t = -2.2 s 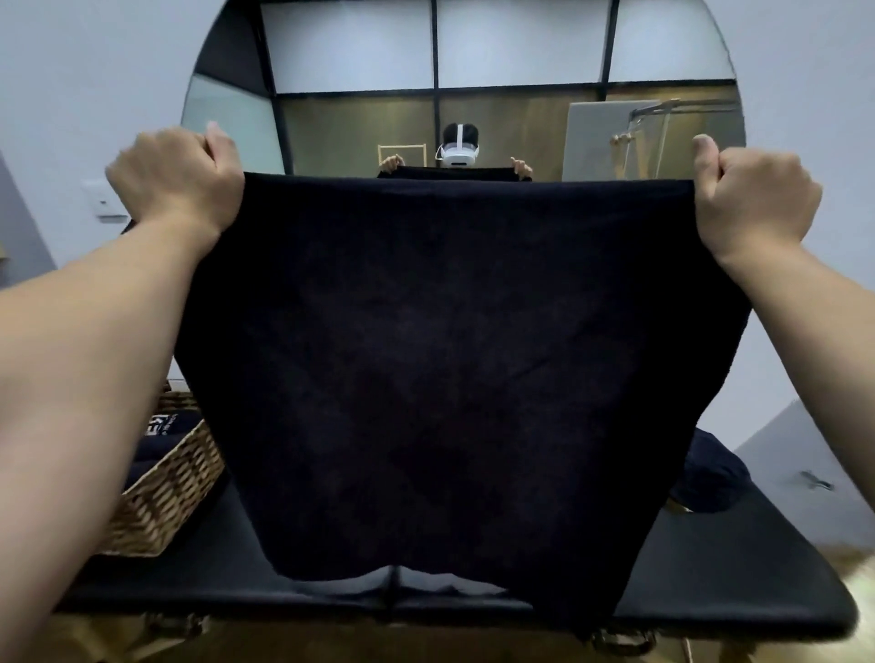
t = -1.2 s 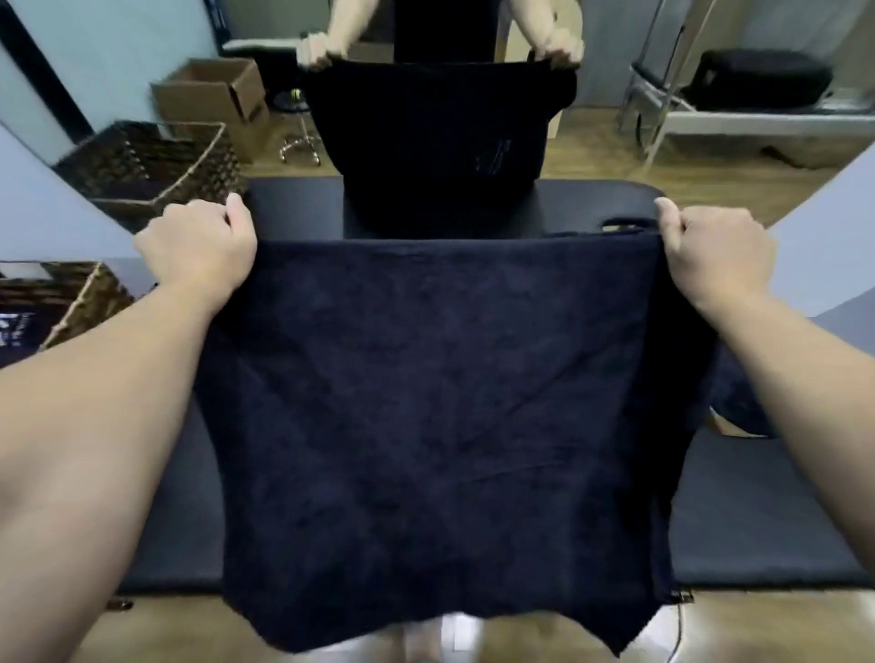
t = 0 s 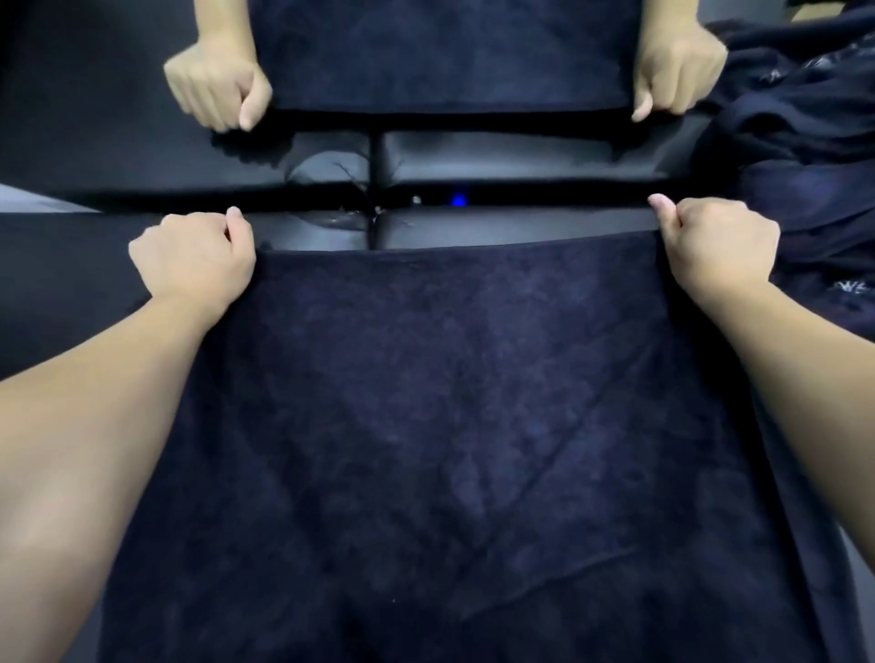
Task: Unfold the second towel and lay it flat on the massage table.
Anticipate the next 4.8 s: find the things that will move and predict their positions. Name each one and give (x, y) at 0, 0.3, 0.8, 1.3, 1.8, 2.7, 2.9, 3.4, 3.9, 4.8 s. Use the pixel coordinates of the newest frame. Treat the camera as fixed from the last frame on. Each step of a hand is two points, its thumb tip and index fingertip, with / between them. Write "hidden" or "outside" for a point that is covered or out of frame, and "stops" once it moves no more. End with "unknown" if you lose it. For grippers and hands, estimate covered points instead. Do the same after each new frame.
navy towel with white logo: (465, 472) (456, 464) (461, 476) (482, 512) (486, 537) (374, 508) (364, 512) (359, 519) (370, 510) (372, 512)
left hand: (226, 212)/(221, 261) (237, 224)/(230, 270) (253, 218)/(231, 255) (289, 295)/(272, 278) (245, 339)/(224, 308) (159, 342)/(149, 334) (148, 338)/(136, 339) (152, 338)/(133, 332) (125, 328)/(116, 318) (151, 278)/(159, 287)
right hand: (661, 193)/(690, 226) (637, 205)/(664, 234) (632, 214)/(667, 222) (586, 284)/(621, 269) (434, 349)/(459, 298) (164, 302)/(210, 316) (142, 285)/(175, 319) (149, 304)/(167, 321) (161, 256)/(191, 265) (186, 223)/(187, 255)

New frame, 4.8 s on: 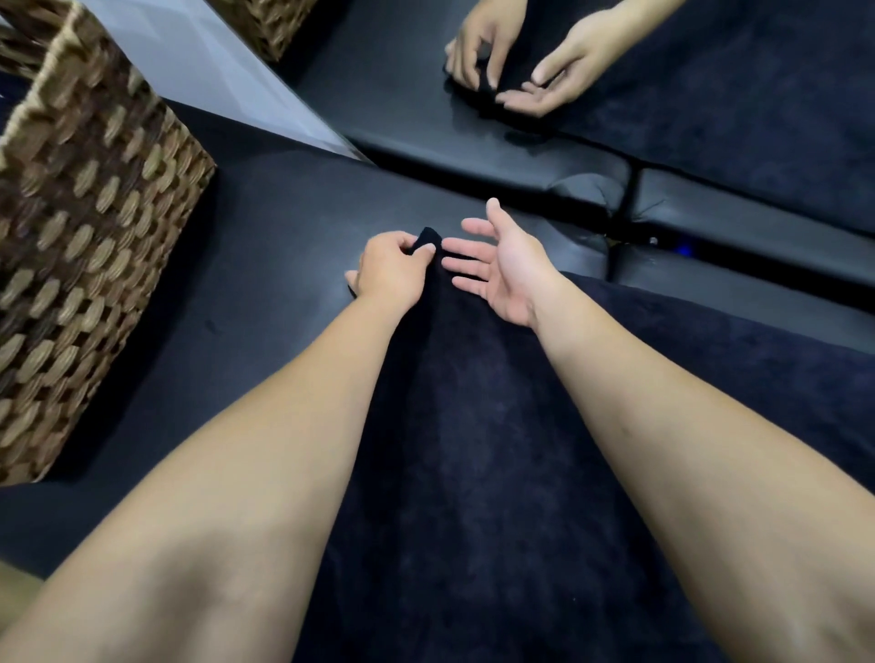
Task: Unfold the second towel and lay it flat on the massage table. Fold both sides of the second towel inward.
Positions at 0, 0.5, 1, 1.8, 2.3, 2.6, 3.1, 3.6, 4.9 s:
navy towel with white logo: (602, 513) (617, 535) (668, 612) outside outside outside outside (775, 652) outside
left hand: (426, 238)/(424, 247) (460, 298)/(467, 282) (607, 492)/(602, 426) outside outside outside outside outside outside
right hand: (489, 206)/(460, 229) (518, 248)/(498, 261) (665, 495)/(680, 453) outside outside outside outside outside outside

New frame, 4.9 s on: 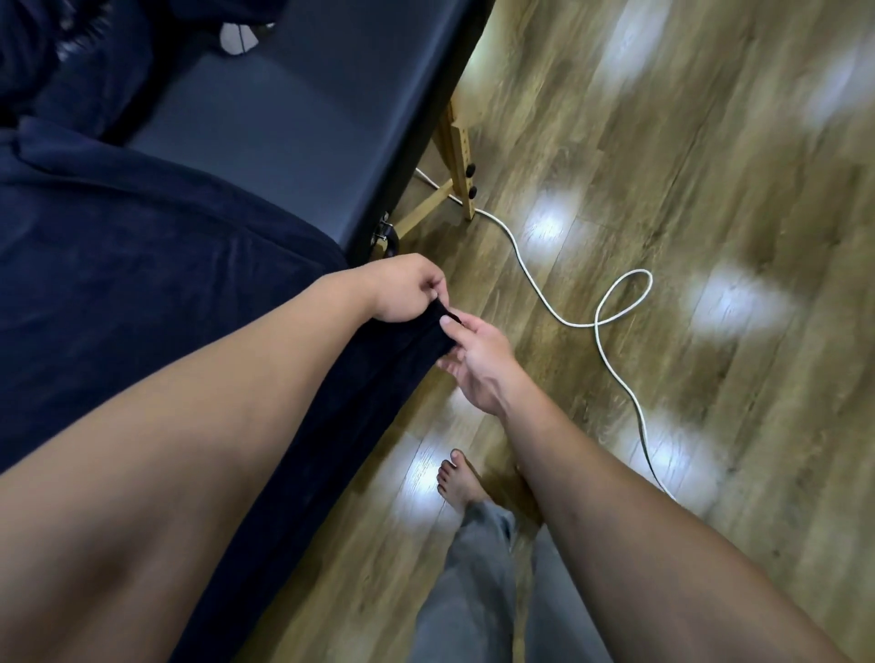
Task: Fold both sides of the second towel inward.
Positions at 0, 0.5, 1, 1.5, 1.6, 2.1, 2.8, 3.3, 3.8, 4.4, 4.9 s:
navy towel with white logo: (171, 349) (65, 497) (68, 511) (129, 479) (133, 471) (137, 481) (136, 519) (121, 570) (75, 628) outside outside
left hand: (433, 289)/(444, 304) (335, 425)/(329, 417) outside outside outside outside outside outside outside outside outside
right hand: (439, 322)/(440, 317) (379, 341)/(384, 352) (328, 403)/(334, 410) (353, 399)/(357, 408) (354, 403)/(358, 413) (380, 384)/(384, 394) (431, 362)/(433, 377) (451, 336)/(452, 351) (409, 319)/(401, 310) (217, 146)/(197, 123) outside

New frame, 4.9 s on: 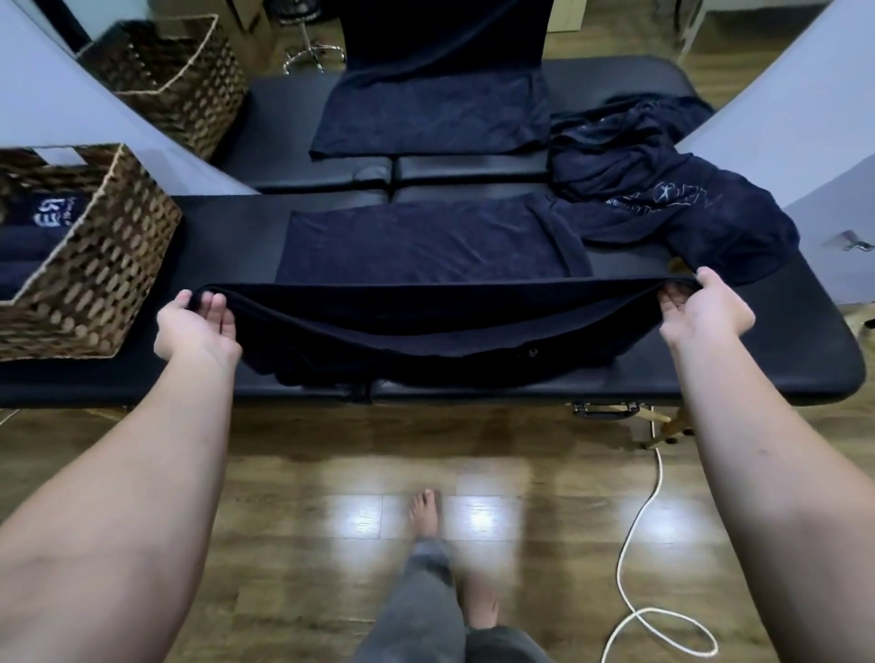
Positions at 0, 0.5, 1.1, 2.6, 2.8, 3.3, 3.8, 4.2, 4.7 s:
navy towel with white logo: (440, 298) (434, 272) (438, 250) (435, 264) (436, 263) (436, 265) (428, 269) (438, 258) (408, 252)
left hand: (191, 303)/(193, 291) (211, 236)/(214, 227) (261, 200)/(270, 192) (420, 220)/(415, 219) (415, 223)/(404, 220) (403, 201)/(382, 208) (362, 197)/(341, 204) (319, 221)/(304, 226) (299, 258)/(289, 276)
right hand: (685, 275)/(689, 273) (659, 212)/(654, 209) (607, 180)/(602, 177) (474, 212)/(476, 211) (478, 217)/(484, 218) (479, 195)/(487, 198) (479, 204)/(503, 203) (406, 217)/(410, 209) (315, 224)/(311, 220)

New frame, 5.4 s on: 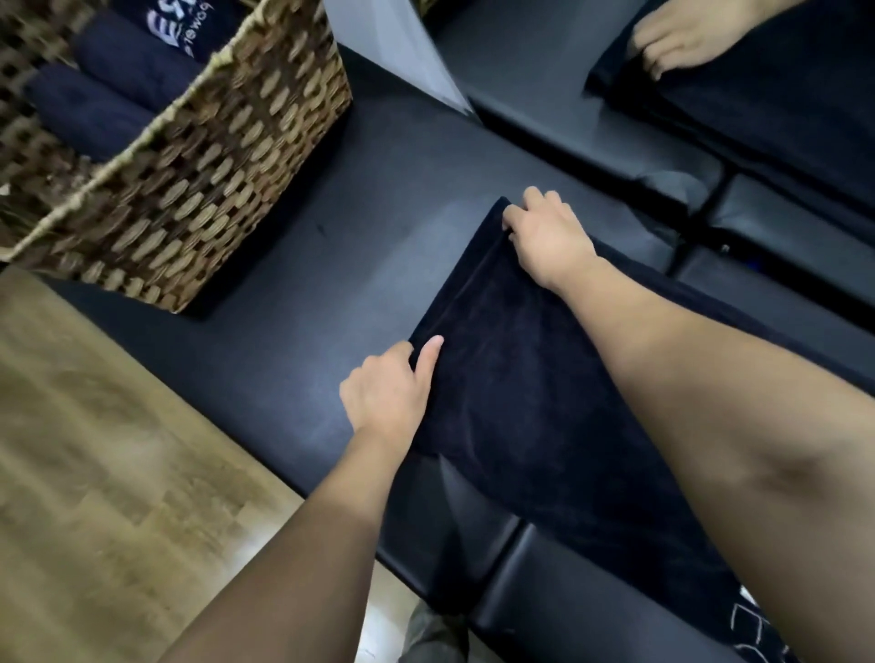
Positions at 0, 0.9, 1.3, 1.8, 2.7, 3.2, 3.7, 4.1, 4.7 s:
navy towel with white logo: (643, 437) (604, 423) (583, 433) (549, 454) (537, 454) (520, 430) (520, 437) (511, 440) (565, 461)
left hand: (433, 337)/(401, 383) (351, 394)/(349, 433) (301, 396)/(298, 430) (237, 408)/(245, 435) (346, 241)/(339, 239) (462, 314)/(458, 278) (637, 405)/(638, 358) (693, 419)/(691, 369) (768, 439)/(773, 388)
right hand: (529, 231)/(515, 223) (460, 246)/(451, 237) (439, 249)/(467, 228) (473, 246)/(485, 248) (435, 274)/(441, 246) (537, 329)/(556, 288) (655, 411)/(673, 369) (792, 437)/(850, 432) (851, 444)/outside

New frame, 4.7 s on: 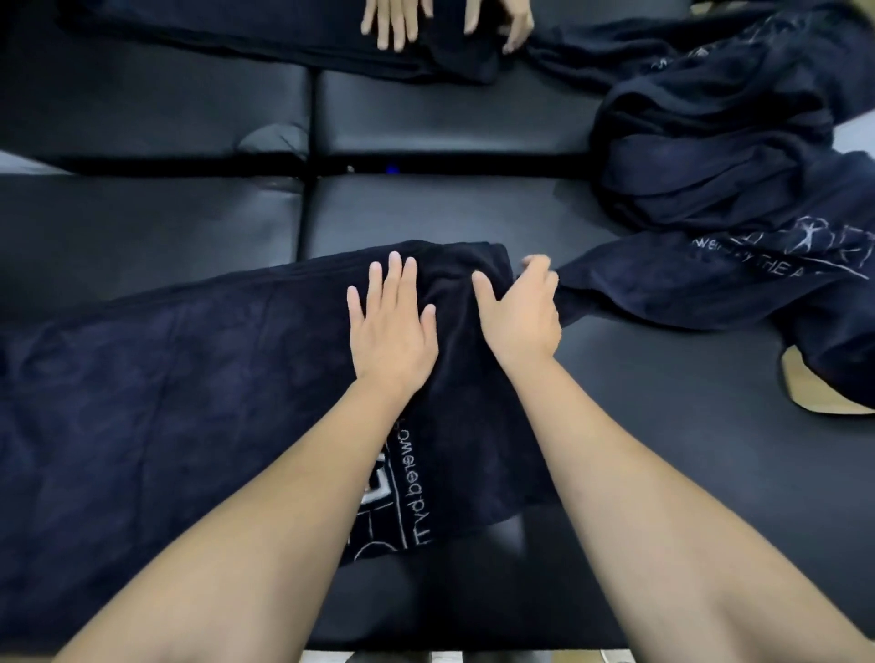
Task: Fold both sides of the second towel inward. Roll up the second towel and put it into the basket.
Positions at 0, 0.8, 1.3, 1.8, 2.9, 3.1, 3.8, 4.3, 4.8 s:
navy towel with white logo: (260, 437) (273, 429) (279, 429) (280, 436) (337, 458) (343, 452) (409, 485) (427, 497) (441, 501)
left hand: (424, 306)/(408, 263) (461, 301)/(409, 255) (495, 337)/(452, 291) (550, 472)/(502, 405) (568, 492)/(526, 452) (562, 507)/(521, 464) (599, 599)/(577, 542) (617, 612)/(603, 582) (563, 606)/(546, 599)
right hand: (475, 272)/(516, 269) (458, 230)/(447, 233) (477, 259)/(487, 270) (487, 309)/(485, 285) (577, 437)/(525, 389) (590, 442)/(523, 390) (608, 369)/(588, 384) (610, 378)/(597, 385) (575, 421)/(575, 394)

